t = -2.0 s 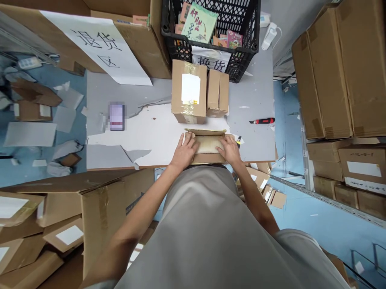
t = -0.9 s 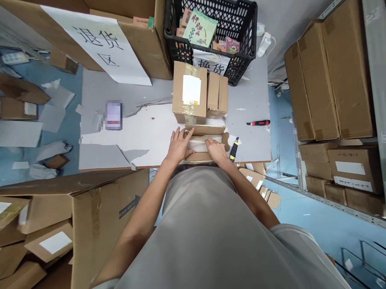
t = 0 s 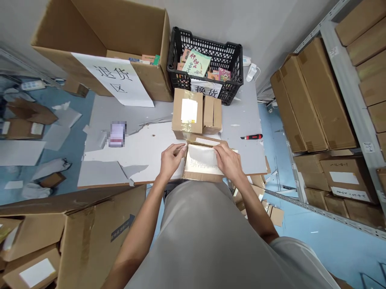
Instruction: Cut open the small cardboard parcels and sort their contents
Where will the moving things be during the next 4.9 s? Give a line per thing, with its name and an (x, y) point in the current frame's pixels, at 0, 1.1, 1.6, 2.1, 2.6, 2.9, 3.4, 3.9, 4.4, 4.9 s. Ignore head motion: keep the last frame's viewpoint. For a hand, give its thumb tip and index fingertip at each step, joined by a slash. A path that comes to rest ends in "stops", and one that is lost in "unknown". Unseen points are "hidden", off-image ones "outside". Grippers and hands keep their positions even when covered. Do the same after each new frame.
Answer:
open small cardboard box: (203, 159) (190, 157) (176, 148) (159, 163) stops
yellow book with blue spine: (201, 161) (185, 170) (163, 167) (150, 136) (163, 135) (170, 140) (140, 132) (111, 121) (140, 131) (163, 144)
white foam wrapping sheet: (202, 155) (182, 162) (151, 150) (126, 111) (154, 127) (161, 134) (179, 136) (180, 145) (166, 143) (166, 143)
left hand: (185, 148)/(186, 146) (179, 153)/(178, 155) (162, 144)/(159, 143) (101, 128)/(152, 137) (144, 139)/(159, 133) (152, 139)/(161, 135) (129, 145)/(130, 138) (100, 148)/(97, 127) (130, 156)/(124, 145) (138, 149)/(142, 137)
right hand: (217, 152)/(211, 150) (197, 164)/(189, 161) (188, 163)/(175, 158) (170, 119)/(159, 112) (178, 139)/(168, 134) (182, 151)/(174, 148) (196, 154)/(193, 154) (193, 162)/(191, 162) (131, 132)/(143, 127) (163, 140)/(169, 139)

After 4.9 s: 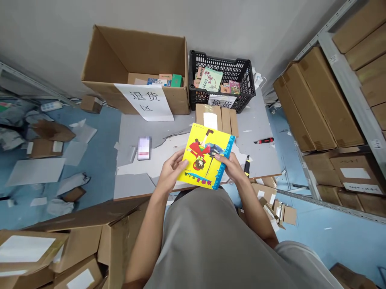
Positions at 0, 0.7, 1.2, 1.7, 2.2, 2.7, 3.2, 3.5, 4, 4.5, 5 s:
yellow book with blue spine: (206, 156) (205, 148) (206, 150) (220, 158) (176, 155) (173, 168) (199, 169) (200, 154) (201, 159) (210, 163) (211, 140)
left hand: (192, 162)/(188, 151) (196, 156)/(174, 133) (199, 162)/(197, 157) (205, 174)/(209, 166) (183, 150)/(182, 145) (169, 148)/(179, 147) (178, 159)/(176, 161) (182, 163)/(177, 161) (183, 151)/(181, 161) (215, 161)/(205, 162) (211, 136)/(205, 127)
right hand: (214, 154)/(209, 151) (219, 155)/(217, 151) (211, 154)/(208, 151) (210, 152)/(206, 153) (186, 170)/(187, 169) (187, 181)/(183, 182) (210, 160)/(208, 156) (209, 156)/(210, 155) (207, 154)/(208, 159) (206, 152)/(203, 155) (232, 137)/(227, 134)

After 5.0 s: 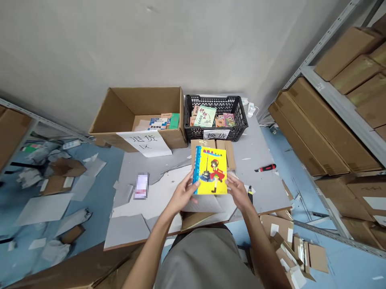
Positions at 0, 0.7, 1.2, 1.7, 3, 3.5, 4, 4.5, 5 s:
open small cardboard box: (197, 218) (197, 218) (194, 207) (198, 202) (210, 210) (252, 268) outside outside outside
yellow book with blue spine: (210, 170) (229, 116) stops
white foam wrapping sheet: (204, 204) (200, 194) (199, 203) (200, 200) (214, 210) (250, 261) outside outside outside
left hand: (202, 181)/(198, 167) (196, 201)/(190, 185) (190, 218)/(200, 214) (196, 206)/(196, 196) (201, 231)/(195, 217) (236, 284)/(232, 248) outside outside outside
right hand: (225, 179)/(221, 172) (214, 198)/(216, 187) (209, 208)/(207, 194) (201, 207)/(197, 203) (232, 223)/(229, 209) outside outside outside outside

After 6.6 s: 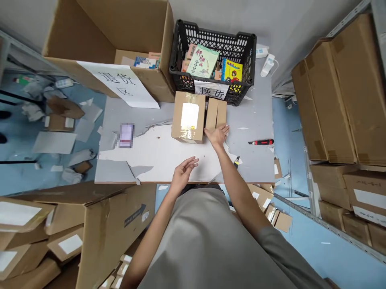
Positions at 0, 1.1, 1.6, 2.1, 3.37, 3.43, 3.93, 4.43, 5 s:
small flat taped cardboard parcel: (216, 116) (200, 170) (191, 165) (189, 166) (190, 166) (190, 166) (190, 163) (190, 156) (190, 166)
left hand: (195, 164)/(196, 158) (176, 171)/(178, 158) (171, 177)/(172, 161) (173, 171)/(175, 168) (165, 172)/(170, 165) (168, 174)/(171, 165) (171, 168)/(173, 165) (174, 170)/(174, 166) (168, 170)/(170, 165)
right hand: (204, 130)/(225, 124) (201, 192)/(209, 168) unknown

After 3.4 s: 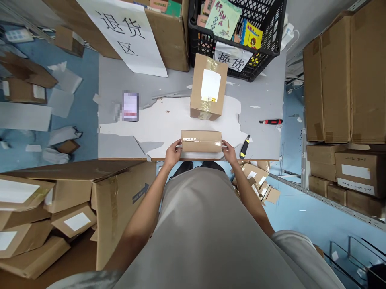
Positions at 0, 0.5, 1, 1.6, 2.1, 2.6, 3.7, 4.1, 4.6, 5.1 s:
small flat taped cardboard parcel: (201, 142) (202, 140) (202, 132) (203, 142) (219, 146) (216, 145) (188, 141) (204, 140) (204, 141) (203, 135)
left hand: (182, 148)/(183, 140) (187, 142)/(185, 140) (189, 145)/(187, 141) (184, 143)/(184, 139) (220, 162)/(223, 153) (214, 160)/(214, 147) unknown

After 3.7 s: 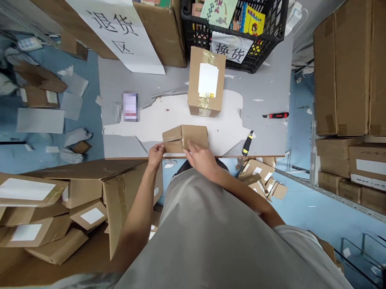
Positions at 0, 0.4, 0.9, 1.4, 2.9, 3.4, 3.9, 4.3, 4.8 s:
small flat taped cardboard parcel: (186, 140) (203, 138) (204, 138) (202, 133) (201, 136) (201, 136) (201, 135) (201, 139) (200, 140)
larger cardboard parcel with white label: (206, 82) (206, 82) (206, 82) (206, 82) (230, 84) (233, 79) stops
black and yellow utility knife: (248, 143) (248, 143) (248, 143) (248, 143) (248, 143) (246, 142) (224, 140) (200, 138) (197, 141)
right hand: (185, 151)/(184, 141) (221, 139)/(220, 139) (222, 152)/(222, 150) (221, 131)/(220, 134) (237, 108)/(238, 99) (244, 142)/(250, 137) unknown

